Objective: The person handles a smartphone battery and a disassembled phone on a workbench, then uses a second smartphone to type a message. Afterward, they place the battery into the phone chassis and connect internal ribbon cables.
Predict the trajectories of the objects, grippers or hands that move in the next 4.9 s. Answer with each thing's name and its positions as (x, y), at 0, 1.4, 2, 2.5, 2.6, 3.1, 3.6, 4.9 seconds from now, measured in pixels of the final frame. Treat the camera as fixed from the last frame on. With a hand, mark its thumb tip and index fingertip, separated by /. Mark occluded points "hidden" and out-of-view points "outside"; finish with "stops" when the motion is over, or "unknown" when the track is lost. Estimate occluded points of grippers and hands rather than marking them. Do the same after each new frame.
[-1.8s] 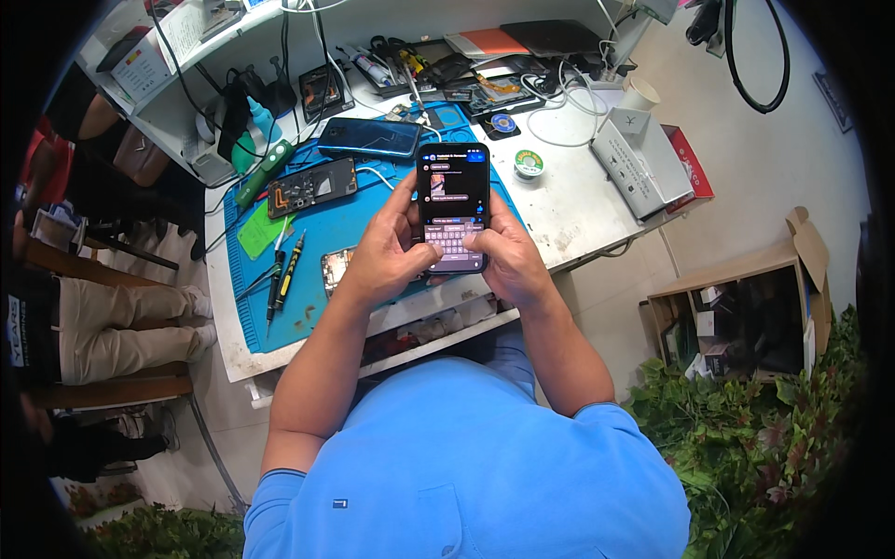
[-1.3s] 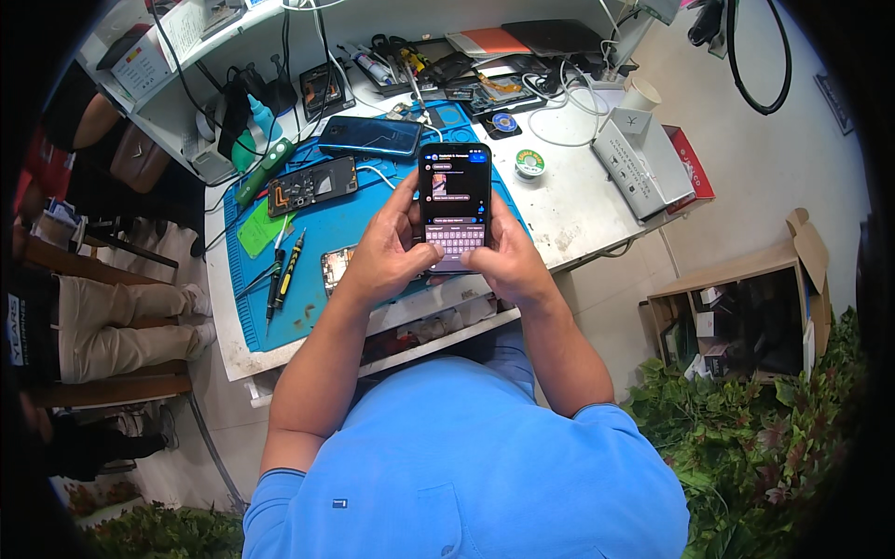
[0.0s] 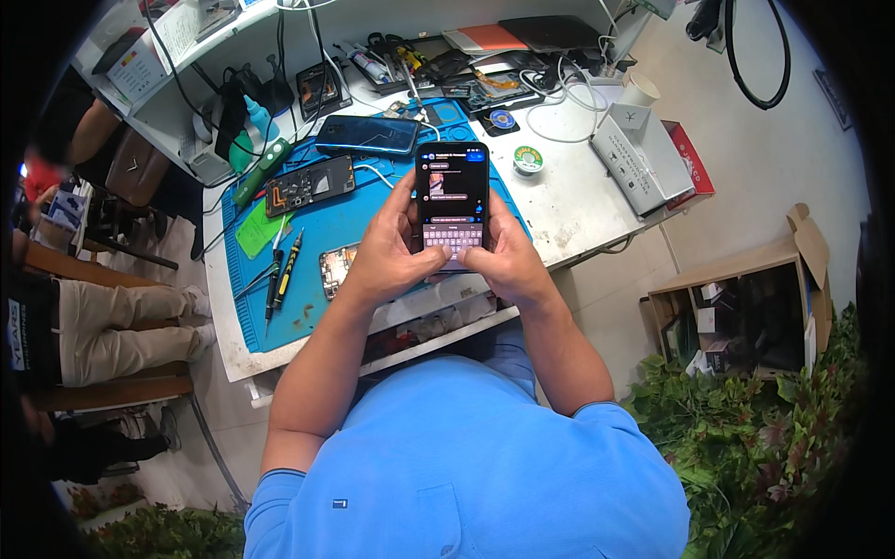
black smartphone: (453, 207) (451, 207) (452, 207) (452, 207) (452, 207) (458, 206) (514, 197) (586, 191)
left hand: (446, 249)/(429, 164) (447, 242)/(429, 166) (452, 242)/(431, 167) (453, 243)/(433, 167) (454, 243)/(432, 166) (452, 243)/(428, 163) (416, 220)/(381, 139) (297, 267)/(272, 206)
right hand: (462, 252)/(451, 183) (474, 235)/(452, 179) (480, 219)/(454, 179) (510, 185)/(447, 179) (511, 184)/(447, 177) (514, 181)/(450, 178) (572, 177)/(503, 172) (599, 159)/(597, 183)

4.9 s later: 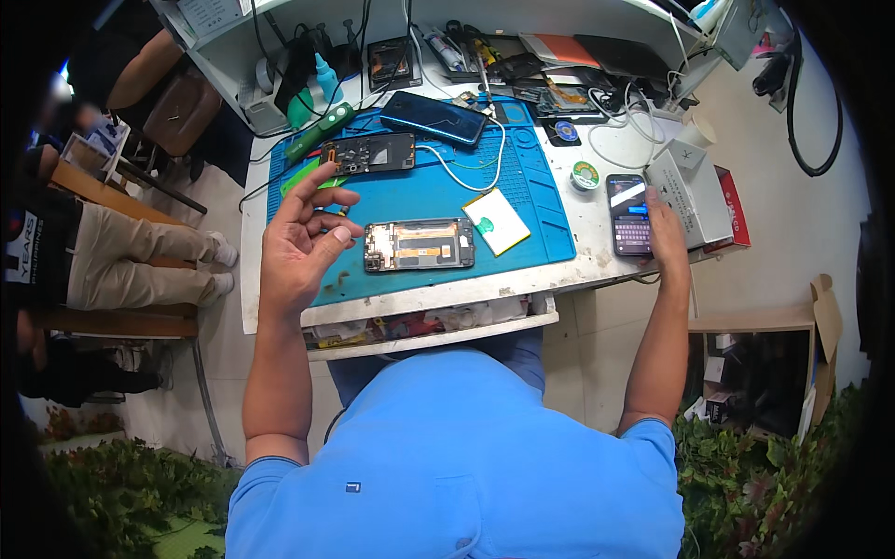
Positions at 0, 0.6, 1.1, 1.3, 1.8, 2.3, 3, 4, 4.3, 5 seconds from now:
open phone chassis: (418, 245) (420, 248) (417, 249) (416, 248) (422, 249) (417, 252) (395, 255) (399, 253) (416, 252) (421, 253)
left hand: (344, 233)/(328, 168) (398, 276)/(404, 231) (403, 284)/(413, 272) (404, 280)/(412, 268) (413, 269)/(416, 243) (423, 226)/(420, 220) (408, 233)/(408, 224) (404, 257)/(394, 241) (397, 259)/(382, 246) (408, 289)/(398, 273)
right hand: (648, 187)/(640, 210) (489, 269)/(487, 236) (449, 283)/(441, 276) (448, 281)/(443, 271) (454, 281)/(442, 262) (452, 277)/(440, 268) (410, 277)/(429, 253) (438, 267)/(433, 253) (449, 264)/(441, 245) (455, 269)/(457, 263)

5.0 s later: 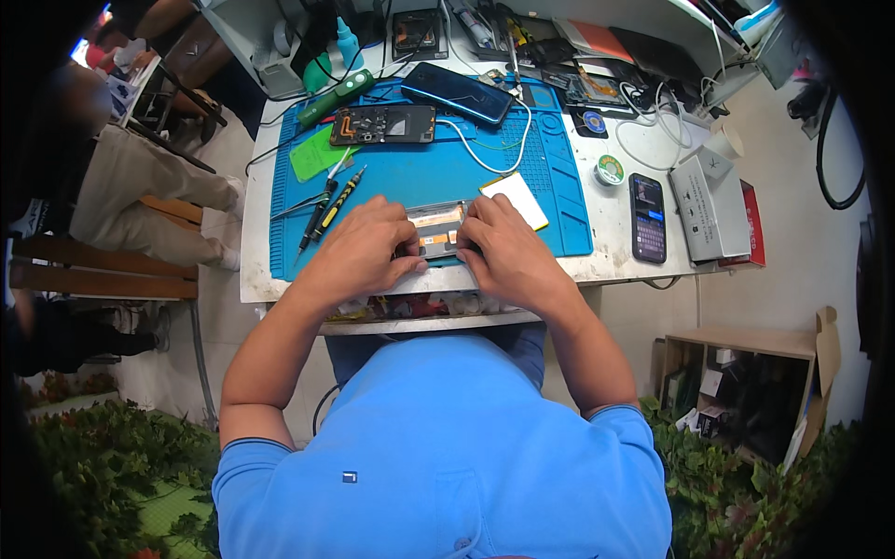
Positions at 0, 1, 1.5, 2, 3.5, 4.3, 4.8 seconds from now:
white phone battery with green sticker: (515, 203) (514, 206) (491, 190) (483, 170) (369, 208) (416, 235) (427, 229)
left hand: (417, 268)/(408, 251) (385, 248)/(372, 218) (473, 176)/(472, 173) (463, 172)/(458, 156) (345, 240)/(348, 200) (390, 263)/(397, 227) (399, 255)/(410, 220)
right hand: (468, 252)/(471, 246) (520, 209)/(530, 195) (523, 183)/(521, 186) (551, 186)/(566, 164) (448, 243)/(445, 218) (453, 265)/(444, 208) (454, 273)/(448, 204)

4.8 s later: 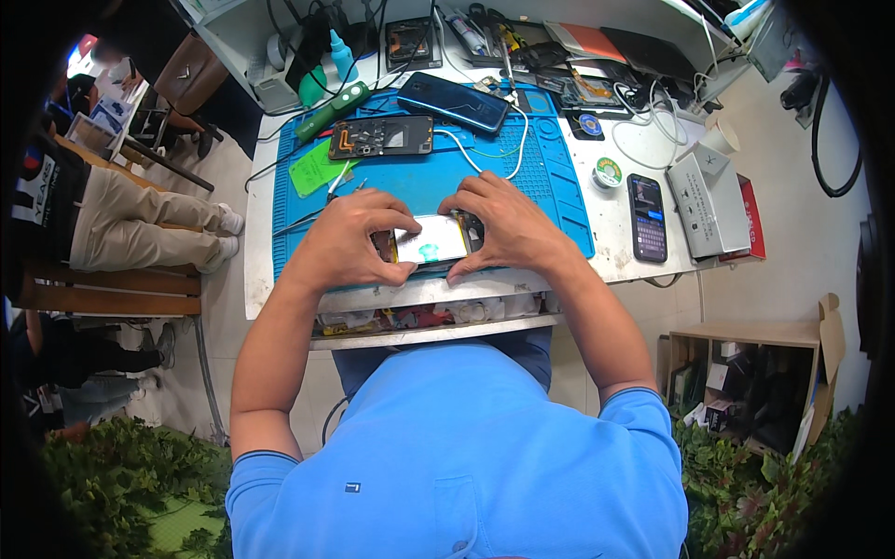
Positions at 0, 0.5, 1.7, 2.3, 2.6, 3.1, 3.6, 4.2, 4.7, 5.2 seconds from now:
white phone battery with green sticker: (429, 240) (437, 239) (438, 238) (435, 239) (435, 240) (436, 240) (434, 240) (435, 242) (440, 240) (450, 236)
left hand: (402, 267)/(412, 232) (411, 267)/(426, 237) (414, 245)/(426, 230) (397, 270)/(394, 257) (403, 270)/(399, 264) (401, 274)/(393, 272) (420, 273)/(421, 245) (402, 251)/(402, 235) (422, 271)/(425, 241) (457, 276)/(464, 252)
right hand: (457, 282)/(449, 214) (457, 280)/(447, 211) (451, 272)/(448, 211) (451, 270)/(451, 214) (450, 270)/(451, 215) (449, 269)/(450, 214) (450, 269)/(449, 213) (467, 217)/(472, 209) (460, 216)/(462, 213) (458, 217)/(459, 213)

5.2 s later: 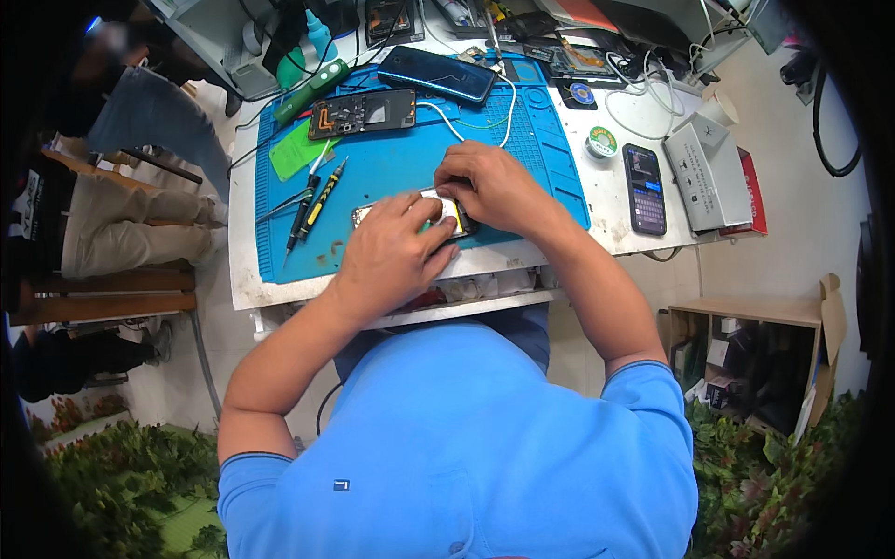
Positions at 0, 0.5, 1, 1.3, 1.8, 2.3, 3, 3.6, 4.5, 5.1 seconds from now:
open phone chassis: (411, 218) (426, 227) (426, 229) (424, 227) (424, 227) (424, 226) (416, 227) (393, 199) (412, 211) (415, 210)
white phone battery with green sticker: (438, 212) (432, 226) (431, 225) (430, 225) (429, 225) (430, 226) (423, 227) (399, 213) (413, 224) (417, 224)
left hand: (447, 253)/(453, 228) (409, 256)/(411, 236) (412, 252)/(405, 245) (411, 250)/(392, 243) (405, 242)/(421, 188) (402, 244)/(405, 214) (348, 237)/(334, 223) (378, 205)/(380, 201) (401, 214)/(397, 208) (405, 216)/(401, 208)
right hand: (445, 192)/(447, 188) (451, 238)/(447, 220) (453, 249)/(452, 246) (447, 251)/(456, 244) (447, 247)/(436, 198) (451, 249)/(452, 212) (427, 258)/(413, 196) (404, 197)/(410, 184) (422, 181)/(414, 174) (425, 181)/(421, 177)

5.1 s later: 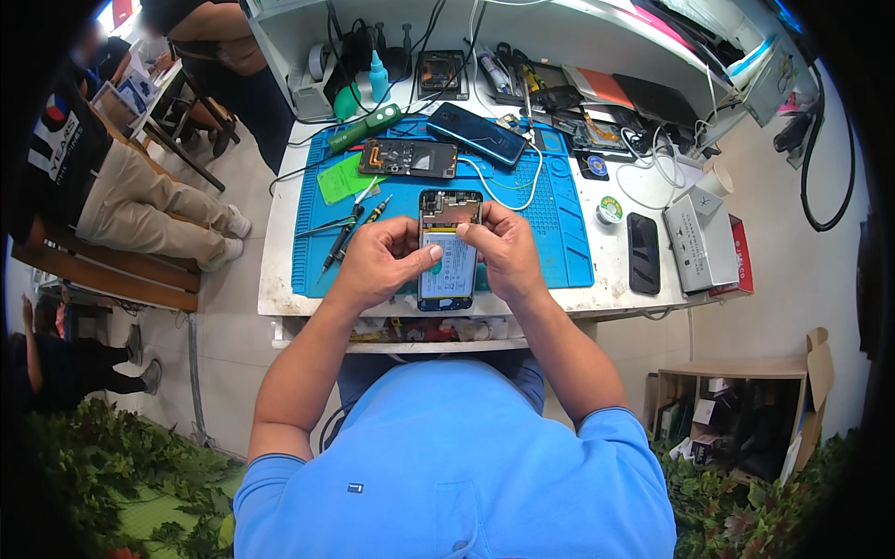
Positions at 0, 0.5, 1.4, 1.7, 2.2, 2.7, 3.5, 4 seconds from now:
left hand: (439, 254)/(434, 247) (434, 230)/(433, 210) (443, 233)/(442, 217) (423, 235)/(432, 214) (425, 229)/(430, 221) (427, 232)/(433, 220) (442, 249)/(449, 232) (446, 253)/(448, 240)
right hand: (461, 227)/(457, 222) (444, 238)/(432, 215) (453, 239)/(442, 225) (466, 230)/(455, 222) (465, 237)/(456, 226) (469, 235)/(460, 224) stops

